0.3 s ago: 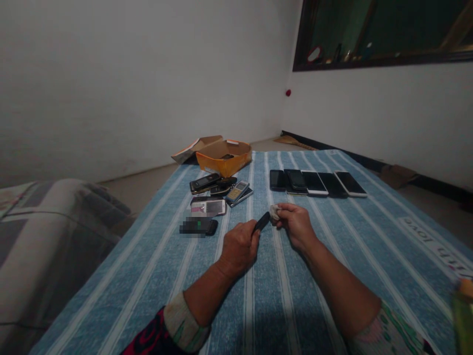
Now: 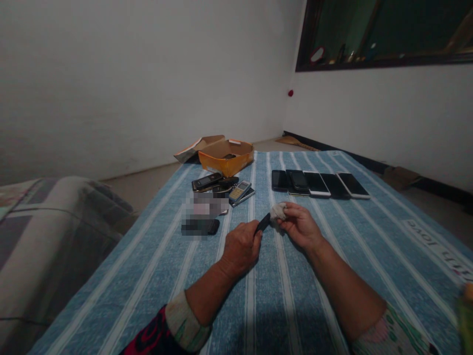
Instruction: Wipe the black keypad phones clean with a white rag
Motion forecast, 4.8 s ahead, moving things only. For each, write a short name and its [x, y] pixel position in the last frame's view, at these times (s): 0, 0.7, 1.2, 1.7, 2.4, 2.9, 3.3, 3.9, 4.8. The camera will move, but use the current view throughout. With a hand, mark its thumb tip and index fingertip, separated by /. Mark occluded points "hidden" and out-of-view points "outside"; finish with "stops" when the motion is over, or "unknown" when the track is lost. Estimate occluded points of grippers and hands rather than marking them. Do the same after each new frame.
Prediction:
right hand: [282, 211]/[280, 206] [274, 216]/[266, 215] [272, 223]/[266, 228] [265, 227]/[263, 234] [270, 221]/[267, 228] [271, 220]/[267, 228] [264, 225]/[262, 233] [272, 218]/[269, 225] [265, 225]/[263, 233]

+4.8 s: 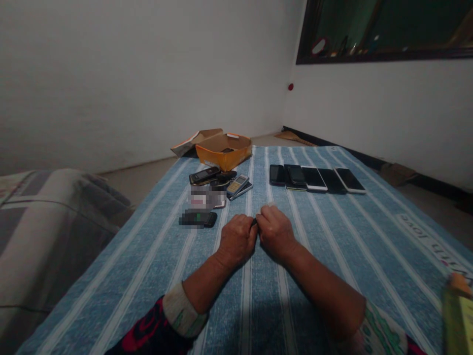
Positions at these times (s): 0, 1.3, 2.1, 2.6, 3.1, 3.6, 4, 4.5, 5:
white rag: hidden hidden [275, 206] [270, 209] [266, 212] [267, 210] [266, 215] [264, 222] [262, 229]
left hand: [254, 225]/[254, 231] [254, 224]/[252, 228] [252, 221]/[252, 224] [251, 217]/[253, 222] [248, 218]/[253, 217] [256, 229]/[249, 219] [254, 233]/[253, 225] stops
right hand: [261, 218]/[259, 226] [267, 212]/[262, 216] [281, 207]/[271, 205] [272, 207]/[268, 205] [268, 211]/[264, 211] [271, 210]/[263, 206] [262, 228]/[255, 232] [258, 221]/[255, 226] [270, 233]/[261, 238]

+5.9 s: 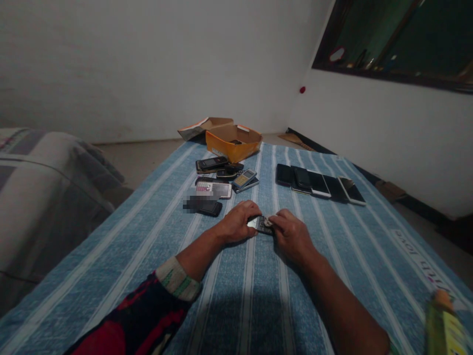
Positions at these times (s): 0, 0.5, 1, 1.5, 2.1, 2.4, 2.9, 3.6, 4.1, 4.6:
white rag: [268, 223] [277, 214] hidden hidden hidden hidden hidden hidden [277, 228] [284, 225]
right hand: [276, 224]/[267, 224] [282, 218]/[275, 211] [275, 230]/[271, 231] [270, 224]/[268, 226] [270, 229]/[266, 232] [273, 225]/[269, 228] [274, 226]/[270, 229] [270, 228]/[266, 231] [276, 222]/[272, 225] [283, 217]/[281, 219]

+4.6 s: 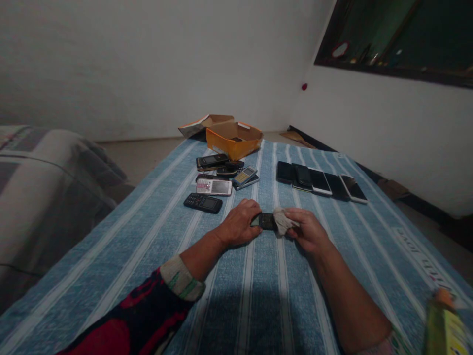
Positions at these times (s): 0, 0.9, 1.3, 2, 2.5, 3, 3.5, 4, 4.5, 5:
white rag: [284, 222] [285, 217] [270, 216] hidden hidden hidden [267, 225] [273, 225] [275, 224] [276, 223]
right hand: [283, 214]/[280, 216] [286, 211]/[282, 210] [274, 218]/[272, 220] [270, 222]/[267, 224] [269, 221]/[267, 223] [269, 221]/[267, 224] [273, 227]/[270, 232] [276, 233]/[273, 233] [277, 230]/[275, 232] [279, 229]/[276, 230]

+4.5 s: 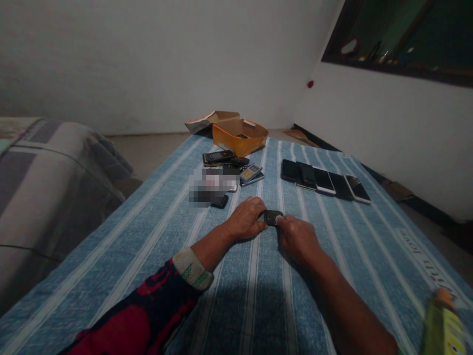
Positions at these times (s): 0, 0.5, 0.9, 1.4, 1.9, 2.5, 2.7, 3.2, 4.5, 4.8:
white rag: [279, 220] [280, 219] [278, 215] [273, 214] [269, 214] [270, 217] [272, 220] [285, 224] [281, 216] [284, 216]
right hand: [281, 226]/[278, 227] [283, 225]/[280, 226] [282, 220]/[279, 222] [278, 219]/[275, 221] [273, 221]/[270, 222] [272, 224]/[269, 224] [274, 225]/[268, 229] [284, 215]/[279, 215] stops

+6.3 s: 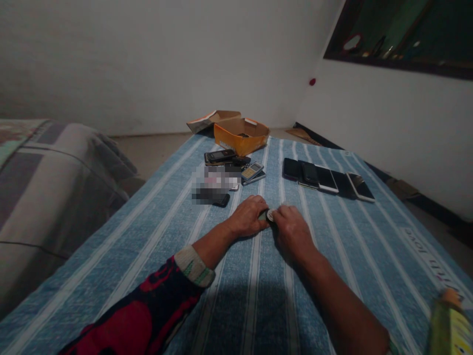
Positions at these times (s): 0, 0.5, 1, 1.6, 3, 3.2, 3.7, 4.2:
white rag: [270, 215] [280, 216] [280, 216] [289, 219] [270, 216] [274, 221] [273, 219] [273, 212]
right hand: [277, 220]/[270, 221] [284, 220]/[281, 224] [285, 219]/[281, 220] [290, 218]/[285, 219] [272, 223]/[269, 224] [277, 225]/[272, 225] [276, 223]/[271, 223] [272, 223]/[270, 220]

